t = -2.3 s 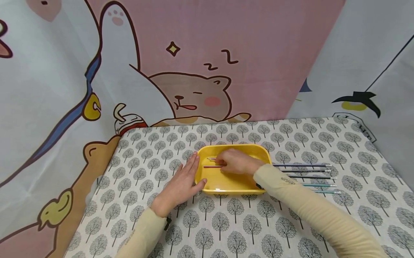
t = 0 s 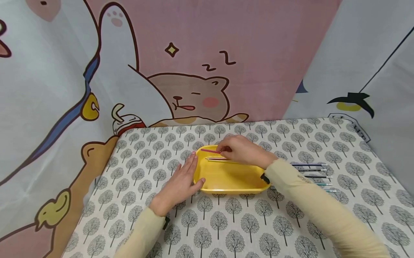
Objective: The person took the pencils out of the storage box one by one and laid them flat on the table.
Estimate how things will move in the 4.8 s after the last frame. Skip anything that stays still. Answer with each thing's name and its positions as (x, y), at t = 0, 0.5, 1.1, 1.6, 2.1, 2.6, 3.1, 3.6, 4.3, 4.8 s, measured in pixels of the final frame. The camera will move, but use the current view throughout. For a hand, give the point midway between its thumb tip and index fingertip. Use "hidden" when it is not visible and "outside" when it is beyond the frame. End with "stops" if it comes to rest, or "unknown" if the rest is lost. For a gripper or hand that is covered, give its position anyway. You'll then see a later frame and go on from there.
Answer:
pink-red pencil: (219, 153) (231, 150) (250, 155) (265, 160) (279, 165) (291, 173) (298, 180) (301, 189) (297, 193) (295, 194)
right hand: (223, 154) (232, 151) (249, 157) (264, 162) (277, 168) (290, 175) (300, 183) (304, 192) (299, 196) (298, 197)

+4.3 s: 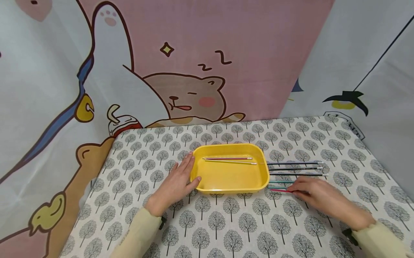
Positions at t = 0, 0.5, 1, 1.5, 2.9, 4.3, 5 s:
pink-red pencil: (292, 192) (291, 193) (291, 194) (292, 195) (327, 197) stops
right hand: (296, 194) (294, 195) (294, 196) (294, 195) (278, 163) (221, 146) (217, 156)

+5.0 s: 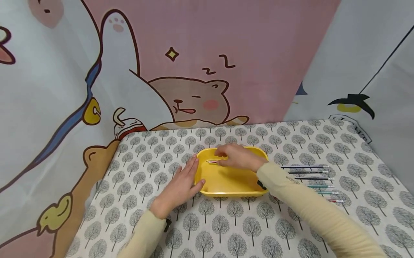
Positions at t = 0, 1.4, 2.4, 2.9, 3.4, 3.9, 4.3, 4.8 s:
yellow pencil: (214, 164) (222, 169) (220, 167) (219, 158) (226, 150) (235, 148) (245, 150) (257, 157)
right hand: (220, 159) (229, 171) (227, 167) (225, 159) (227, 153) (237, 148) (247, 151) (261, 158)

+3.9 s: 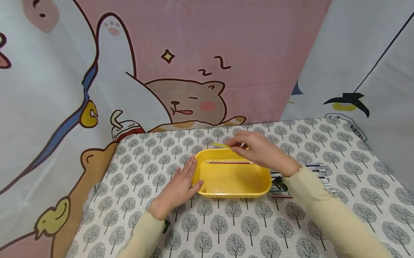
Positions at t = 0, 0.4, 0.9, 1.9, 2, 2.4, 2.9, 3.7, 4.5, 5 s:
yellow pencil: (232, 148) (241, 150) (253, 156) (276, 169) (278, 170) (287, 176) (294, 185) (294, 199) (292, 203) (293, 204)
right hand: (233, 148) (243, 151) (257, 157) (281, 170) (282, 172) (290, 178) (298, 186) (297, 201) (295, 205) (295, 206)

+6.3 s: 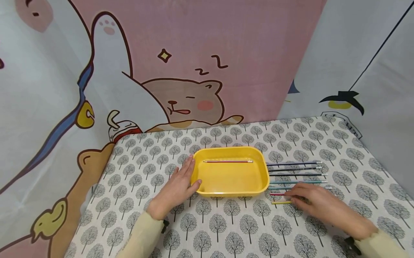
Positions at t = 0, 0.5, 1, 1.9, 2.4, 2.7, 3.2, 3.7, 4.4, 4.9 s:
red striped pencil: (228, 161) (228, 161) (228, 161) (228, 161) (228, 161) (228, 161) (219, 165) (225, 170) (229, 173) (227, 168)
right hand: (292, 200) (285, 183) (263, 172) (232, 166) (228, 169) (228, 170) (230, 169) (232, 171) (235, 173) (233, 166)

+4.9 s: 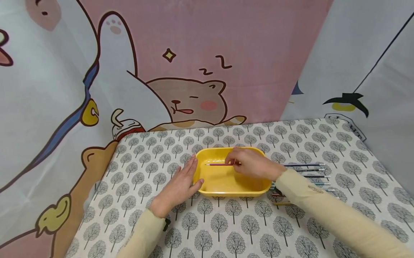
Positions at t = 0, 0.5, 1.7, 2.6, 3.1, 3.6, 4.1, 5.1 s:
red striped pencil: (231, 165) (237, 161) (264, 174) (291, 193) (299, 201) (304, 208) (306, 211) (305, 211)
right hand: (235, 166) (242, 164) (269, 175) (294, 195) (302, 202) (307, 209) (308, 212) (307, 213)

